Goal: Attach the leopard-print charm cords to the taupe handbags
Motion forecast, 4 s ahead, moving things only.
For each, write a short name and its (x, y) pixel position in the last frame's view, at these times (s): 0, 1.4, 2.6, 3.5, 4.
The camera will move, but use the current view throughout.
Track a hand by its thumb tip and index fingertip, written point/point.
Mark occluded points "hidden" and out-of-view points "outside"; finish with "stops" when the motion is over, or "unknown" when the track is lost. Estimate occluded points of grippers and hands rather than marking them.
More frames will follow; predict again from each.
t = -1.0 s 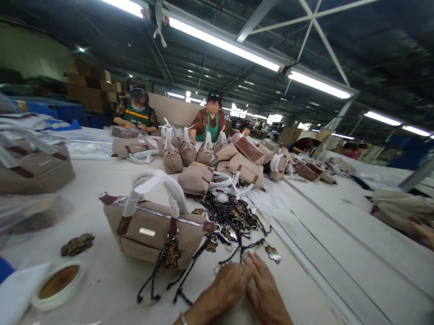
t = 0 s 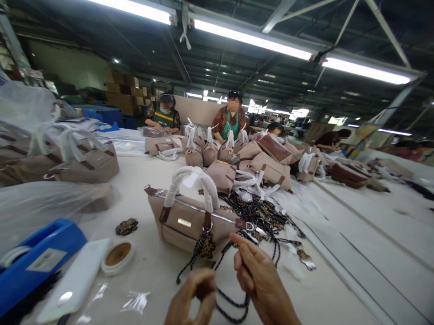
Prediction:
taupe handbag with white-wrapped handles: (193, 226) (193, 226) (181, 223) (186, 220) (186, 220)
left hand: (210, 287)/(212, 277) (203, 240)/(203, 236) (196, 239)/(195, 246) (202, 231)/(204, 230) (201, 231)/(204, 234)
right hand: (240, 243)/(230, 238) (219, 241)/(221, 256) (207, 245)/(205, 247) (217, 232)/(215, 237) (218, 232)/(215, 238)

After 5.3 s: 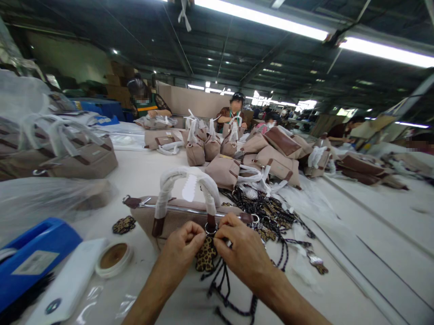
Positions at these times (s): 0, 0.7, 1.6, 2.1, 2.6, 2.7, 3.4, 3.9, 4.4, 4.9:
taupe handbag with white-wrapped handles: (184, 220) (183, 218) (176, 221) (174, 214) stops
leopard-print charm with black cord: (206, 254) (214, 243) (203, 252) (201, 235) (200, 235) (202, 234) (203, 239) (204, 242) (203, 237) (205, 241)
left hand: (206, 233)/(203, 242) (191, 225)/(193, 232) (196, 233)/(202, 231) (199, 222)/(195, 217) (197, 220)/(197, 219) (197, 222)/(196, 222) (193, 225)/(195, 218) (195, 223)/(197, 215) (194, 225)/(199, 226) (193, 223)/(198, 217)
right hand: (218, 237)/(217, 246) (225, 226)/(220, 223) (209, 234)/(209, 227) (205, 220)/(210, 210) (205, 215)/(205, 211) (206, 213)/(208, 211) (205, 215)/(206, 213) (206, 219)/(204, 216) stops

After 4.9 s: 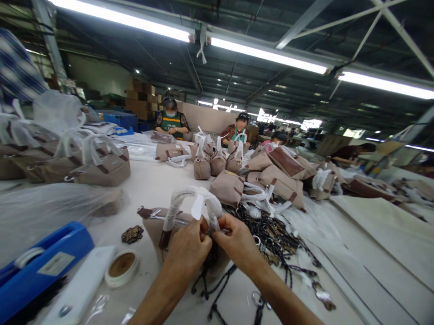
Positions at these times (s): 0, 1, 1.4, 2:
taupe handbag with white-wrapped handles: (183, 229) (185, 236) (190, 236) (187, 250)
leopard-print charm with black cord: (212, 257) (214, 257) (221, 252) hidden
left hand: (201, 238)/(206, 233) (215, 233)/(211, 219) (214, 235)/(213, 235) (227, 239)/(233, 238)
right hand: (216, 234)/(213, 231) (225, 235)/(217, 242) (231, 227)/(229, 235) (232, 225)/(231, 229)

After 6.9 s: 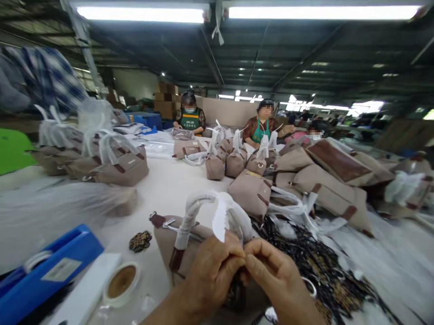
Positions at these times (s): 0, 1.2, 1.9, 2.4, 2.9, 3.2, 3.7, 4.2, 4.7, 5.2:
taupe handbag with white-wrapped handles: (200, 257) (251, 162) (243, 138) (243, 138) hidden hidden hidden hidden hidden hidden
leopard-print charm with black cord: (237, 291) (262, 150) hidden hidden hidden hidden hidden hidden hidden hidden
taupe handbag with white-wrapped handles and tan tag: (250, 194) (250, 194) (249, 199) (245, 195) (240, 218) (218, 270) (196, 300) (219, 278) (210, 272) (199, 279)
right hand: (246, 253)/(245, 263) (277, 147)/(280, 158) (263, 195)/(266, 198) (260, 206)/(262, 204) (258, 178)/(256, 180) (220, 265)/(218, 261) outside/(222, 287) (269, 280)/(243, 273) (233, 285)/(225, 259) outside

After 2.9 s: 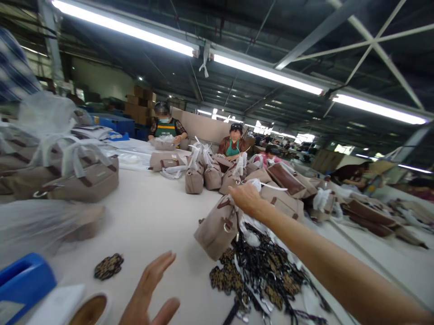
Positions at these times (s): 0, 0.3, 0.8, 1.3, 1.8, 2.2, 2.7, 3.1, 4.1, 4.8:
taupe handbag with white-wrapped handles and tan tag: (217, 229) (197, 282) (180, 310) (198, 290) (189, 285) (178, 295) (180, 308) (189, 315) (185, 323) (186, 319)
left hand: (172, 289)/(173, 257) outside/(194, 278) outside/(167, 301) outside/(224, 317) (213, 288)/(209, 256) (216, 291)/(207, 281) (231, 309)/(224, 302) outside/(230, 322) outside outside
right hand: (234, 193)/(232, 195) (205, 268)/(203, 266) (234, 274)/(221, 261) (242, 271)/(223, 274) (216, 283)/(209, 264) outside/(253, 318) outside outside outside outside

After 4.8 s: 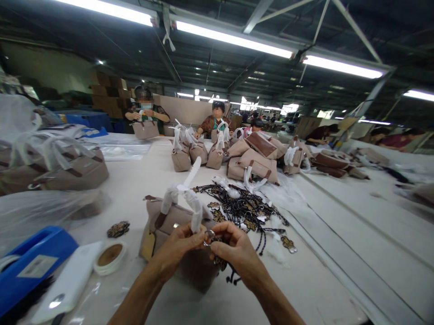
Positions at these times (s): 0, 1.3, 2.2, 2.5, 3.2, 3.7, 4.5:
taupe handbag with white-wrapped handles and tan tag: (182, 244) (178, 245) stops
leopard-print charm with black cord: (220, 256) (216, 255) (202, 258) (202, 257) (215, 254) (219, 257) (223, 254)
right hand: (210, 245)/(212, 235) (215, 234)/(211, 235) (214, 235)/(213, 239) (214, 235)/(213, 239) (216, 233)/(214, 235) (215, 230)/(213, 237) (212, 231)/(212, 238)

